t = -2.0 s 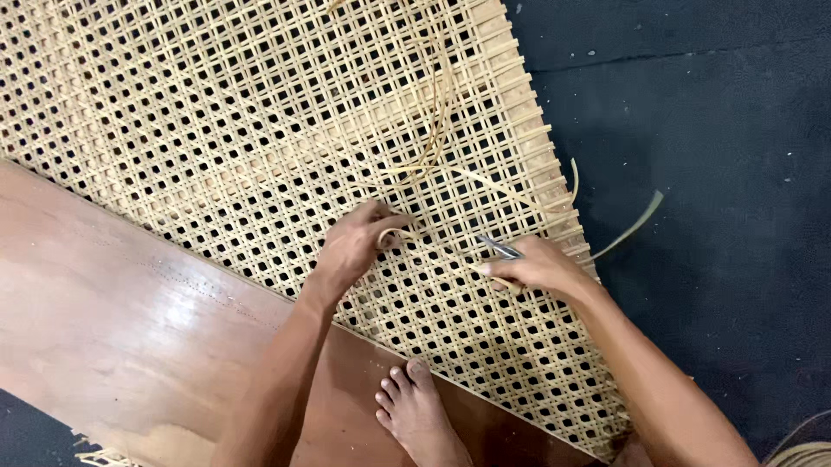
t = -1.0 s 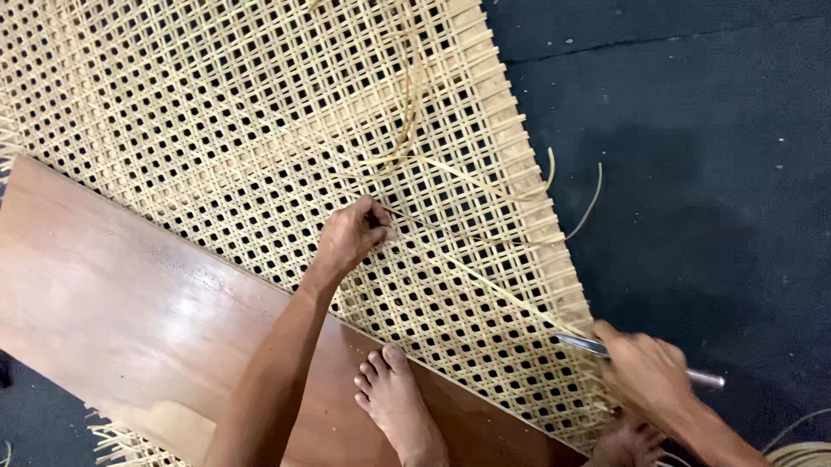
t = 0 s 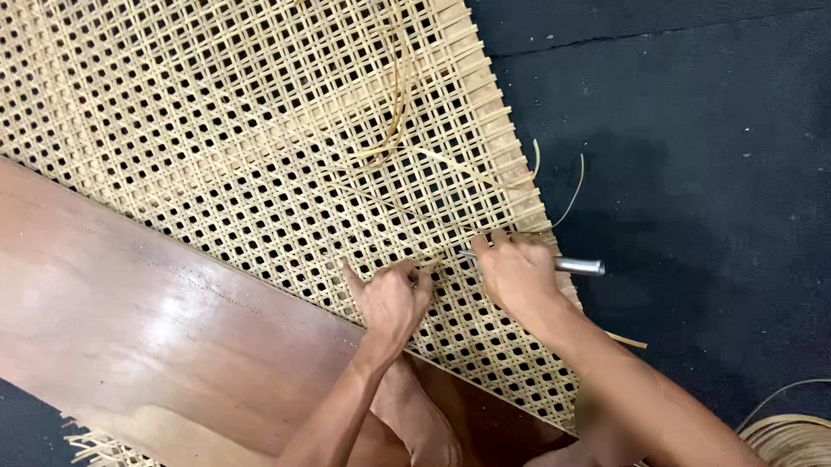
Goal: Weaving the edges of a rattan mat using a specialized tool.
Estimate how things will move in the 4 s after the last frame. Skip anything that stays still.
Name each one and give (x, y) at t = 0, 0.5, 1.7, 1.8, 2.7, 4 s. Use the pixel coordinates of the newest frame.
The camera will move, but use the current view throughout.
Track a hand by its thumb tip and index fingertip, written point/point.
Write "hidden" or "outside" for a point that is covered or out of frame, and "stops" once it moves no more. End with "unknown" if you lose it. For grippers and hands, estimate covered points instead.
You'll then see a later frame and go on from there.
metal weaving tool: (532, 261) (540, 257) (551, 261) (563, 269) (563, 297) (539, 283)
long rattan strand: (426, 266) (442, 255) (452, 264) (458, 261) (522, 295) (488, 263)
left hand: (418, 275)/(420, 287) (439, 263)/(434, 266) (451, 278)/(447, 279) (457, 274)/(448, 271) (500, 289)/(506, 285) (486, 283)/(492, 266)
right hand: (492, 274)/(486, 262) (487, 262)/(498, 251) (505, 268)/(507, 265) (511, 270)/(515, 264) (549, 308)/(548, 294) (507, 284)/(514, 280)

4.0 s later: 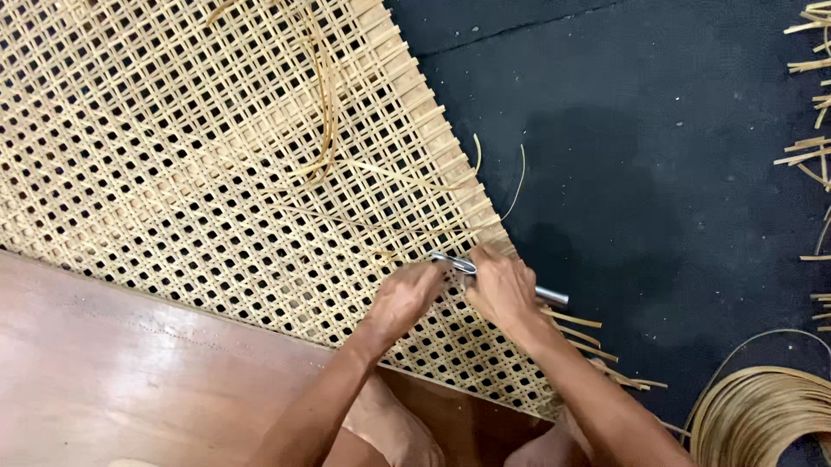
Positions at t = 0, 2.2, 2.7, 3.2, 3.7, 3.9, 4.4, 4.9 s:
metal weaving tool: (500, 278) (588, 301) (597, 310) (543, 256) (562, 265) (535, 268) (582, 300) (595, 270)
long rattan strand: (445, 266) (506, 301) (531, 318) (457, 295) (465, 282) (474, 276) (529, 295) (492, 298)
left hand: (446, 287)/(449, 269) (427, 339)/(449, 314) (515, 334)/(517, 333) (459, 321)/(465, 333) (464, 297)/(463, 304) (467, 296)/(463, 298) (467, 289)/(470, 268) (491, 323)/(496, 334)
right hand: (468, 284)/(475, 278) (578, 334)/(582, 333) (560, 334)/(557, 325) (509, 267)/(509, 273) (517, 282)/(512, 268) (491, 282)/(502, 269) (559, 310)/(560, 306) (548, 282)/(549, 271)

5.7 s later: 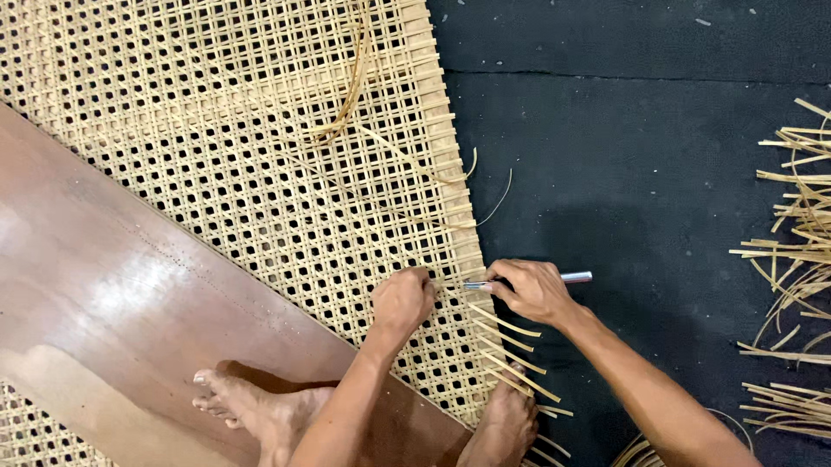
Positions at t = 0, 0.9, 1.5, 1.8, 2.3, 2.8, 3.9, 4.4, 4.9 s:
metal weaving tool: (526, 282) (542, 328) (509, 248) (432, 223) (510, 345) (514, 299) (354, 157) (355, 159) (337, 161)
long rattan strand: (448, 283) (497, 320) (500, 311) stops
long thin rattan strand: (409, 217) (409, 217) (409, 217) (409, 217) (395, 257) (370, 274) (212, 168) (204, 163) (257, 186)
left hand: (428, 290)/(428, 297) (433, 288)/(467, 273) (456, 365)/(453, 318) (395, 293)/(404, 291) (364, 227)/(372, 227) (379, 347)/(370, 333) (233, 172)/(235, 181) (231, 157)/(228, 166) (273, 164)/(273, 169)
right hand: (489, 282)/(491, 282) (522, 342)/(516, 333) (459, 254)/(470, 244) (412, 232)/(410, 230) (483, 343)/(482, 336) (480, 354)/(486, 355) (319, 164)/(318, 169) (318, 166)/(314, 165) (307, 164)/(322, 163)

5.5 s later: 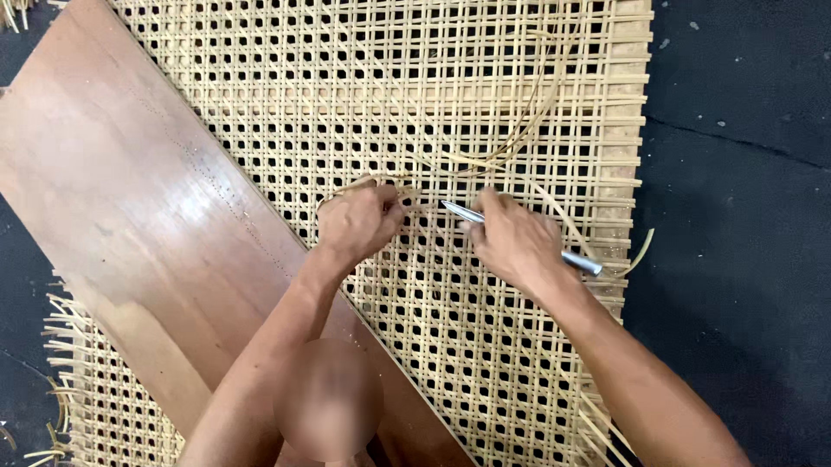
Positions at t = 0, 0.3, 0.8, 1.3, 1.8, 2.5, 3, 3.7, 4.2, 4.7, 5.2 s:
metal weaving tool: (522, 237) (509, 222) (522, 234) (518, 231) (476, 211) (519, 258) (515, 260) (518, 296) (506, 276) (495, 255) (483, 235)
long thin rattan strand: (364, 182) (363, 177) (369, 174) (359, 170) (369, 164) (523, 227) (459, 174) (460, 216) (520, 339) outside (507, 370)
left hand: (396, 211)/(394, 219) (392, 212)/(391, 222) (404, 192)/(407, 202) (405, 198)/(404, 204) (366, 194)/(370, 192) (395, 225)/(404, 224) (391, 117)/(399, 99) (383, 126)/(373, 120) (400, 169)/(397, 158) (545, 409)/(571, 427) (416, 257)/(420, 267)
right hand: (476, 232)/(482, 218) (464, 219)/(458, 206) (480, 231)/(479, 223) (474, 236)/(478, 232) (464, 224)/(466, 217) (507, 282)/(494, 269) (498, 282)/(495, 275) (499, 318)/(499, 313) unknown

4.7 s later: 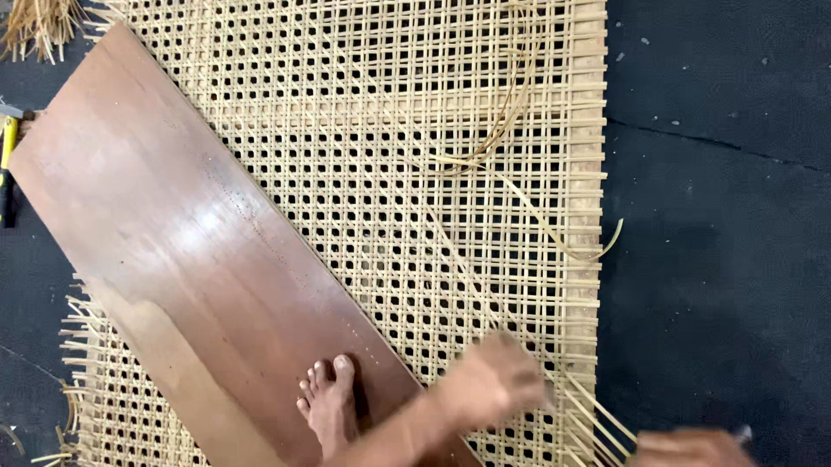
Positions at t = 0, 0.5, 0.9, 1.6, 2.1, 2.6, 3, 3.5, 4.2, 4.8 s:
metal weaving tool: (477, 247) (466, 229) (518, 245) (506, 242) (497, 222) (492, 235) (499, 246) (516, 245) (501, 248) (482, 244)
long thin rattan strand: (513, 335) (418, 237) (412, 211) (417, 207) (413, 199) (428, 208) (452, 247) (430, 227) (441, 228) (419, 208)
left hand: (521, 375)/(545, 390) (405, 245)/(408, 255) (394, 231)/(397, 238) (405, 217)/(404, 229) (386, 206)/(392, 219) (423, 236)/(420, 235) (435, 250)/(435, 255) (415, 246)/(418, 248) (429, 234)/(433, 232) (404, 179)/(383, 183)

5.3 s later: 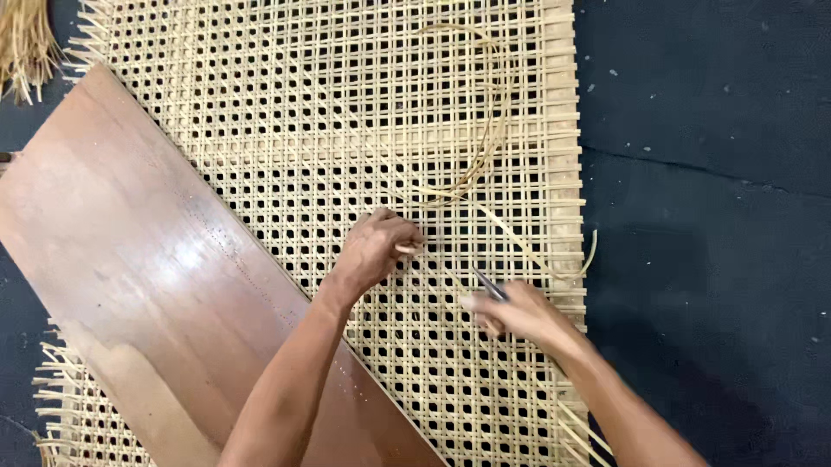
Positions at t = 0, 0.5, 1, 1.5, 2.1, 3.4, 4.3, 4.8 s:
metal weaving tool: (501, 296) (557, 411) (648, 460) (540, 291) (525, 277) (553, 307) (559, 311) (562, 317)
long thin rattan strand: (435, 272) (463, 300) (516, 389) (418, 272) (421, 273) (443, 269) (452, 291) (454, 281)
left hand: (412, 251)/(420, 238) (414, 239)/(419, 219) (536, 428)/(543, 429) (410, 300)/(410, 300) (413, 305)/(417, 309) (434, 278)/(431, 285) (441, 312)/(444, 316) (447, 296)/(450, 297)
right hand: (467, 305)/(478, 321) (507, 386)/(515, 375) (561, 455)/(548, 448) (501, 298)/(499, 292) (480, 293)/(478, 280) (493, 300)/(509, 291) (507, 307)/(507, 302) (507, 316)/(517, 306)

